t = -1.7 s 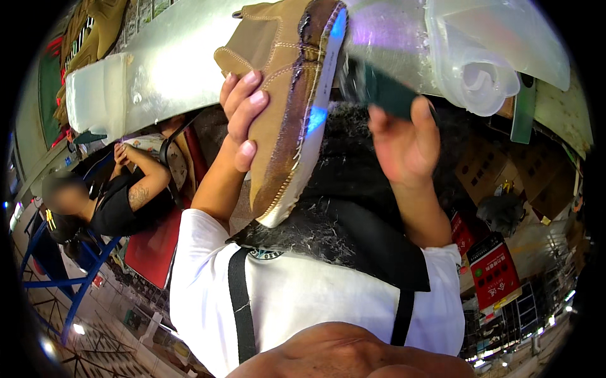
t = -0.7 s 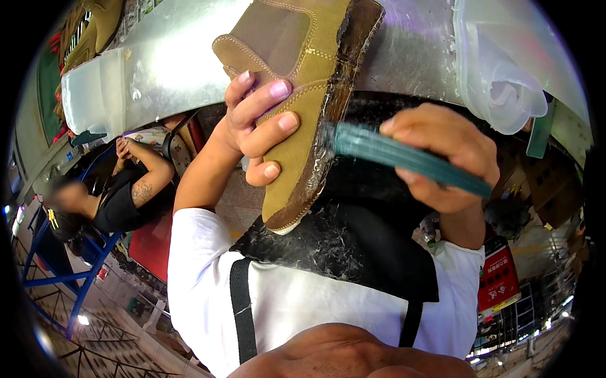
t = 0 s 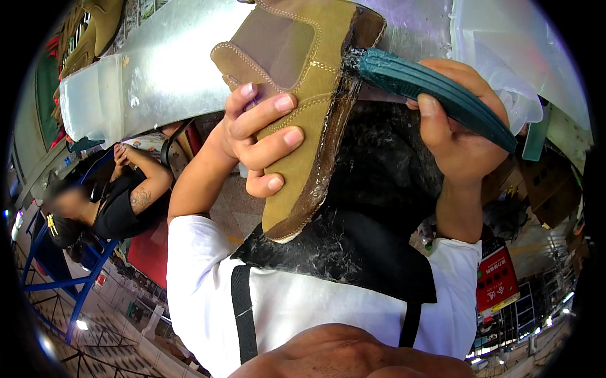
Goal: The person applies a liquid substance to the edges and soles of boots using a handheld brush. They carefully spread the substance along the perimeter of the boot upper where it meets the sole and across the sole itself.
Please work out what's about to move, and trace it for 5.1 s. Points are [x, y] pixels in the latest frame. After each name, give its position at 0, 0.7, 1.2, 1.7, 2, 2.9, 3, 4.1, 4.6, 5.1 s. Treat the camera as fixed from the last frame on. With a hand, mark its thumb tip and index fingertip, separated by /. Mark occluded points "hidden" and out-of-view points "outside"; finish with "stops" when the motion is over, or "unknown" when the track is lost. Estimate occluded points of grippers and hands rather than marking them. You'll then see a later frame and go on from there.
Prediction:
tan leather ankle boot: [305, 99] [307, 104] [305, 113] [324, 129] [336, 133] [397, 153] [415, 145] [464, 132] [465, 141] [504, 75]
teal handheld brush: [431, 90] [429, 96] [405, 186] [409, 239] [411, 272] [465, 326] [474, 337] hidden hidden hidden
left hand: [314, 150]/[275, 182] [314, 151]/[277, 186] [305, 150]/[295, 189] [310, 163]/[325, 138] [334, 156]/[354, 162] [384, 129]/[431, 141] [384, 135]/[451, 127] [411, 129]/[518, 65] [413, 132]/[519, 76] unknown
right hand: [422, 97]/[427, 72] [429, 104]/[434, 77] [396, 197]/[399, 171] [399, 243]/[410, 221] [402, 278]/[418, 256] [451, 332]/[473, 306] [459, 343]/[484, 321] unknown

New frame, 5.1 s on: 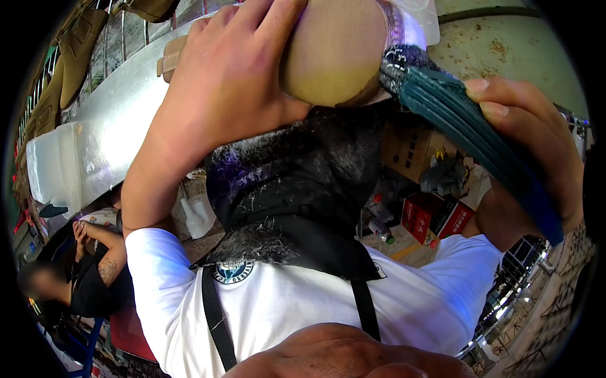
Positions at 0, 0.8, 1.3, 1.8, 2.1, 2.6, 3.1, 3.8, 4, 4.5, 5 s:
tan leather ankle boot: [322, 47] [306, 21] [274, 13] [251, 28] [257, 27] [260, 35] [249, 41] [249, 42] [252, 42] [248, 47] [246, 47]
teal handheld brush: [478, 137] [407, 71] [435, 31] [401, 14] [403, 4] [445, 7] [352, 43] [373, 33] [454, 10] [353, 47] [320, 77]
left hand: [296, 95]/outside [308, 54]/outside [258, 50]/outside [255, 75]/outside [263, 95]/outside [249, 89]/outside [248, 84]/outside [248, 85]/outside [252, 96]/outside [248, 87]/outside [245, 83]/outside
right hand: [486, 137]/[492, 99] [416, 93]/[405, 46] [439, 59]/[433, 25] [409, 38]/[399, 3] [374, 12]/outside [417, 25]/outside [367, 48]/[346, 15] [372, 45]/[363, 13] [418, 19]/outside [370, 54]/[345, 29] [330, 88]/[315, 66]

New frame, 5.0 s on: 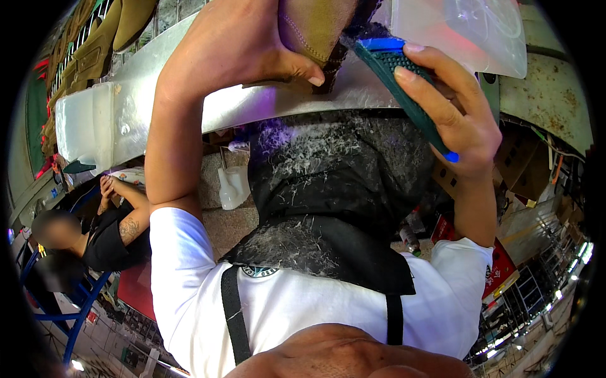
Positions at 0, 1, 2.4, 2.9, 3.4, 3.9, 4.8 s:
tan leather ankle boot: [320, 30] [230, 31] [325, 123] [332, 133] [336, 131] [327, 125] [327, 124]
teal handheld brush: [402, 85] [460, 105] [444, 216] [479, 165] [469, 193] [442, 206] [470, 224]
left hand: [312, 70]/outside [249, 102]/[222, 38] [286, 139]/[284, 29] [298, 153]/[300, 31] [303, 145]/[297, 30] [318, 121]/[291, 29] [303, 67]/[311, 17]
right hand: [409, 100]/[400, 72] [467, 106]/[464, 96] [438, 232]/[452, 190] [471, 190]/[492, 143] [459, 219]/[478, 170] [438, 222]/[454, 186] [469, 245]/[478, 209]

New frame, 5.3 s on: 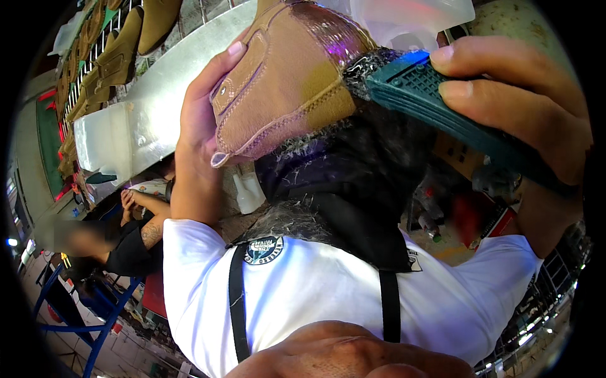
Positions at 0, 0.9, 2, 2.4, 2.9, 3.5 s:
tan leather ankle boot: [289, 85] [261, 111] [283, 133] [277, 162] [146, 53] outside
teal handheld brush: [454, 113] [479, 98] [466, 76] outside [474, 64] [480, 75]
left hand: [227, 51]/[265, 31] [263, 137]/[303, 142] [284, 151]/[323, 158] [239, 158]/[293, 123] [174, 80]/[163, 38] outside
right hand: [467, 139]/[454, 82] [482, 102]/[471, 62] [488, 117]/[471, 84] [485, 5]/outside [486, 75]/[472, 55] [494, 89]/[476, 74]

